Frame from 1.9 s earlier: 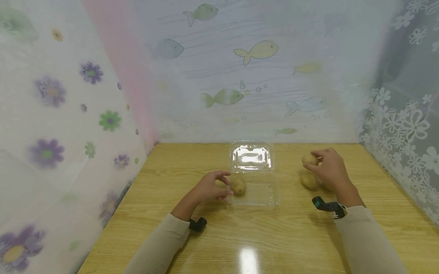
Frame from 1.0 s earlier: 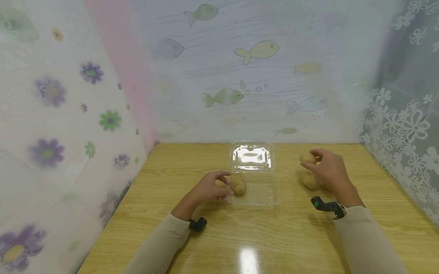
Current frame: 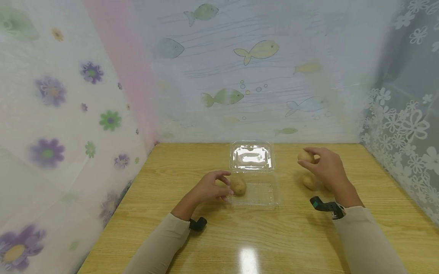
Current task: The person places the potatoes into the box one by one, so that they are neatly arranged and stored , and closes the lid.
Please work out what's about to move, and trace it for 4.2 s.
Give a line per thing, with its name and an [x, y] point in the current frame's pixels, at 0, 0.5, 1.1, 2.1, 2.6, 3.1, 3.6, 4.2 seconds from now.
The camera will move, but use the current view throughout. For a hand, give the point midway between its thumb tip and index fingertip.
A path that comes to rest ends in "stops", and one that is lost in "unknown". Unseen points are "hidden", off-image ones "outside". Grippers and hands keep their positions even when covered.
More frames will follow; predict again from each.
small yellow potato: [305, 158] [305, 158] [304, 157] [301, 156] [297, 157] [294, 158] [290, 159] [287, 161]
right hand: [298, 155] [298, 155] [297, 152] [292, 155] [289, 156] [286, 157] [283, 159] [280, 161]

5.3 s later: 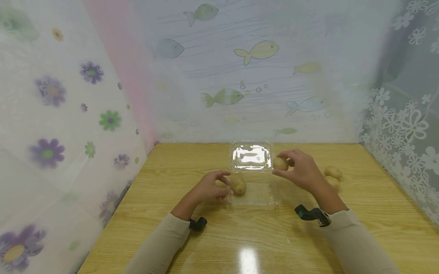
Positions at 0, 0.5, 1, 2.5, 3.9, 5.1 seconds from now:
small yellow potato: [281, 164] [277, 166] [275, 167] [269, 171] [263, 176] [258, 179]
right hand: [273, 165] [270, 167] [268, 168] [261, 174] [256, 178] [252, 181]

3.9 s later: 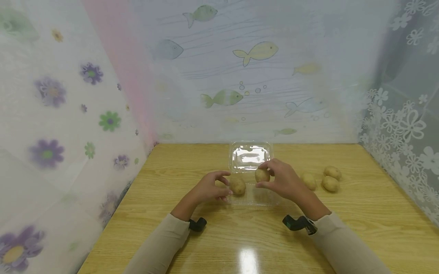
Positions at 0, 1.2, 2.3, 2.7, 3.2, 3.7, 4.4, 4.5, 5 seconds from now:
small yellow potato: [262, 176] [258, 179] [252, 183] stops
right hand: [255, 178] [251, 181] [247, 183] stops

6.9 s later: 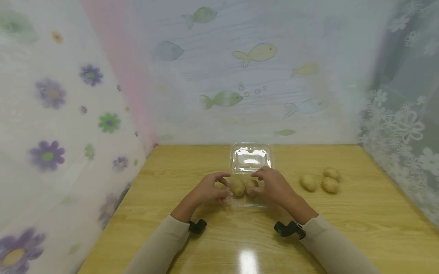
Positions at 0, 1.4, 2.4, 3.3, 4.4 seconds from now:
right hand: [247, 184] [262, 177] [277, 173] [285, 172] [290, 173]

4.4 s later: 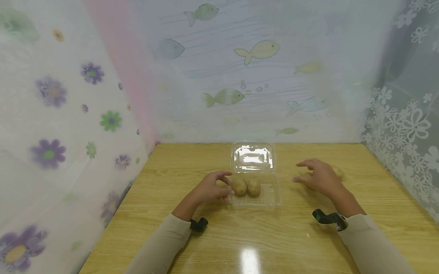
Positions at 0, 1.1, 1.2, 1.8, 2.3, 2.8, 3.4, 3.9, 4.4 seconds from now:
small yellow potato: [307, 180] [307, 180] [307, 180] [307, 180] [309, 180] [310, 179] [308, 177] [306, 174] [305, 170]
right hand: [292, 172] [297, 178] [297, 178] [298, 181] [303, 181] [303, 180] [301, 176] [299, 173] [298, 170]

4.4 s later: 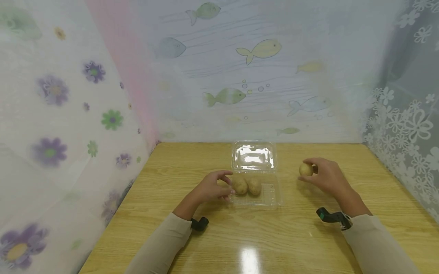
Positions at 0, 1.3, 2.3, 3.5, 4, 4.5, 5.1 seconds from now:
small yellow potato: [306, 170] [295, 164] [288, 161] [280, 166] [278, 168] [275, 171] [273, 174]
right hand: [299, 170] [287, 164] [280, 162] [273, 166] [271, 169] [268, 172] [266, 177]

